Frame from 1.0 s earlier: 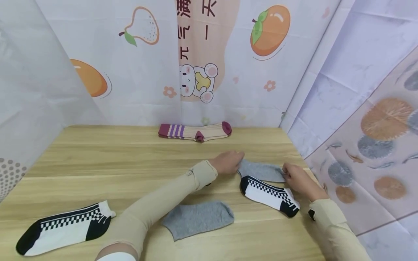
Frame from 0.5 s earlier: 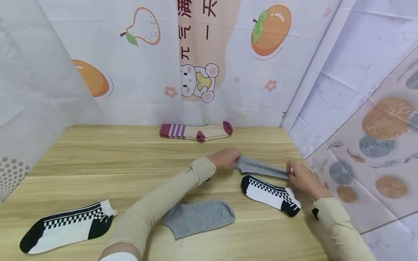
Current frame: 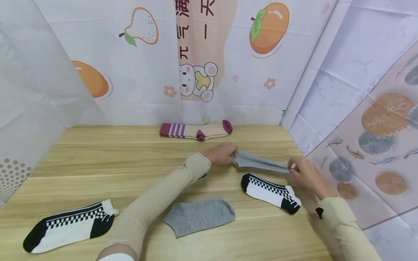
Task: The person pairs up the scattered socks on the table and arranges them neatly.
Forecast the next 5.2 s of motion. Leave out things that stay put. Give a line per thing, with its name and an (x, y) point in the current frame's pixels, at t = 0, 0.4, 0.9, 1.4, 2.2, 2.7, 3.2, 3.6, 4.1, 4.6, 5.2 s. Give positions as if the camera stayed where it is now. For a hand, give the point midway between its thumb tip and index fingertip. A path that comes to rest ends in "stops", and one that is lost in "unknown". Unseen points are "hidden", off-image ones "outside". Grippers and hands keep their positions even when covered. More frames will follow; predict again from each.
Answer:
gray ankle sock: (260, 163) (256, 162) (249, 162) (239, 169) (211, 197) (199, 213) (198, 216) (198, 214) (199, 211) (198, 205) (198, 196)
gray ankle sock: (199, 217) (199, 217) (199, 217) (199, 217) (199, 217) (199, 217) (199, 217) (198, 231) (200, 228) (200, 221) (199, 209)
left hand: (231, 157) (227, 156) (219, 159) (205, 168) (172, 202) (162, 219) (175, 227) (190, 242) (190, 238) (190, 229) (190, 218)
right hand: (292, 169) (289, 167) (283, 166) (273, 172) (250, 193) (233, 204) (219, 214) (213, 230) (213, 227) (211, 219) (211, 208)

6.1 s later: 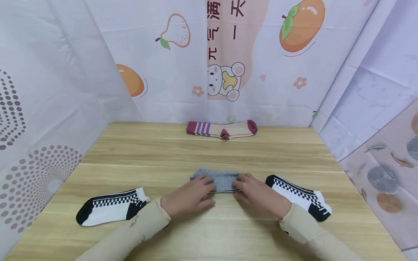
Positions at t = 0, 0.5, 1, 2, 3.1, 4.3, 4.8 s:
gray ankle sock: (222, 181) (222, 169) (222, 155) (221, 145) stops
gray ankle sock: (223, 192) (223, 179) (223, 163) (221, 153) stops
black-and-white checkered sock: (112, 207) (112, 207) (112, 207) (112, 207) (112, 207) (111, 208) (123, 201)
left hand: (214, 199) (215, 183) (217, 166) (216, 157) (122, 189) (84, 209) (95, 205)
right hand: (233, 193) (233, 180) (233, 162) (224, 154) (152, 192) (141, 206) (153, 196)

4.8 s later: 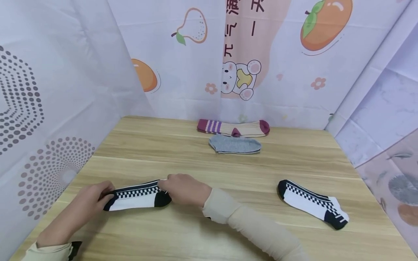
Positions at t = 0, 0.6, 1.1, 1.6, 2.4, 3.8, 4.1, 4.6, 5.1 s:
black-and-white checkered sock: (136, 196) (155, 190) (178, 187) (209, 179) (244, 173) (262, 178) stops
black-and-white checkered sock: (312, 203) (312, 203) (312, 203) (312, 203) (312, 203) (312, 203) (312, 203) (312, 203) (321, 202)
left hand: (108, 198) (128, 194) (151, 188) (175, 176) (211, 168) (234, 167) (254, 176) (282, 185) (285, 192)
right hand: (165, 193) (184, 186) (207, 181) (228, 177) (257, 173) (289, 175) (310, 188) (346, 203) (341, 214)

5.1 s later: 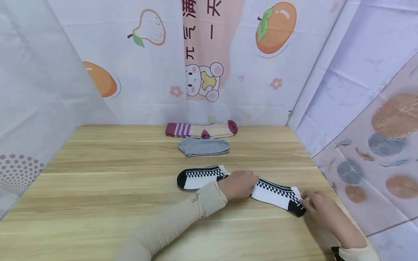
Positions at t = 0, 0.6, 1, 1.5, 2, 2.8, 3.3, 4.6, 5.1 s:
black-and-white checkered sock: (202, 177) (202, 177) (202, 177) (202, 177) (202, 177) (202, 177) (202, 177) (202, 177) (196, 190)
black-and-white checkered sock: (276, 194) (273, 195) (274, 192) (275, 185) (264, 181) (238, 176) (218, 174) (201, 177) (201, 177)
left hand: (253, 188) (251, 189) (249, 189) (250, 179) (239, 174) (214, 171) (194, 174) (189, 192) (191, 197)
right hand: (302, 202) (300, 205) (301, 202) (302, 196) (293, 188) (268, 177) (247, 173) (219, 188) (217, 191)

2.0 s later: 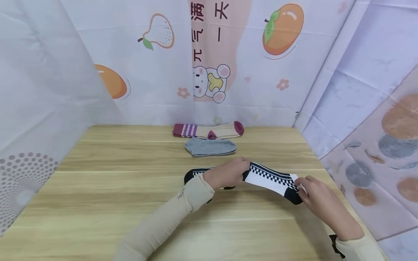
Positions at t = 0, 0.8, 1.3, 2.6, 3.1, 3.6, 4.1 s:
black-and-white checkered sock: (201, 173) (201, 173) (201, 173) (201, 173) (206, 186) (205, 178) (205, 170)
black-and-white checkered sock: (271, 180) (247, 174) (227, 172) (211, 176) (210, 176) (210, 168) (210, 162)
left hand: (245, 174) (221, 171) (201, 173) (196, 191) (198, 196) (199, 181) (199, 177)
right hand: (300, 189) (275, 178) (253, 173) (226, 188) (224, 191) (223, 181) (223, 174)

